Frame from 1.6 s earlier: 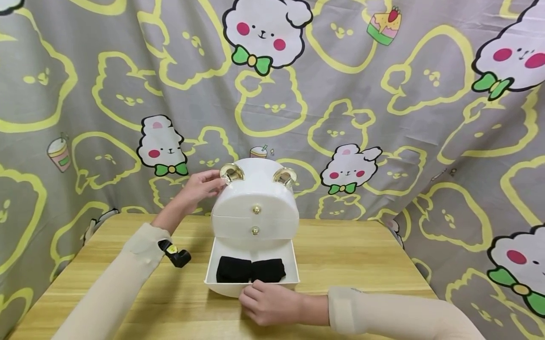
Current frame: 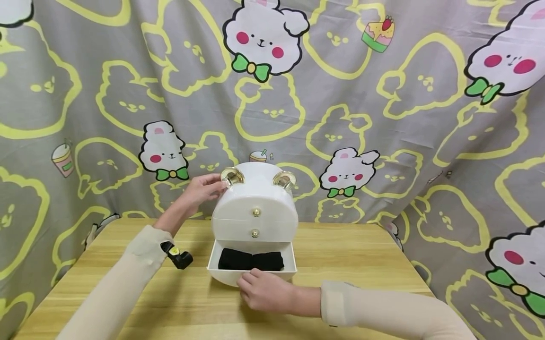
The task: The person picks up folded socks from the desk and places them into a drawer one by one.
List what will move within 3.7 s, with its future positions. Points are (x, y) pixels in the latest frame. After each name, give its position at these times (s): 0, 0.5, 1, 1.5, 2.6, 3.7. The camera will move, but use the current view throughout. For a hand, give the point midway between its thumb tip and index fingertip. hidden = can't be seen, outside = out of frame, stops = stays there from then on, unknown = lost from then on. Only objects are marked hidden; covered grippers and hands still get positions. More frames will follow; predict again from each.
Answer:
white bottom drawer of the round organizer: (252, 265) (252, 254) (252, 252) stops
right hand: (244, 292) (247, 272) (247, 266) (248, 264) (248, 256) (248, 256)

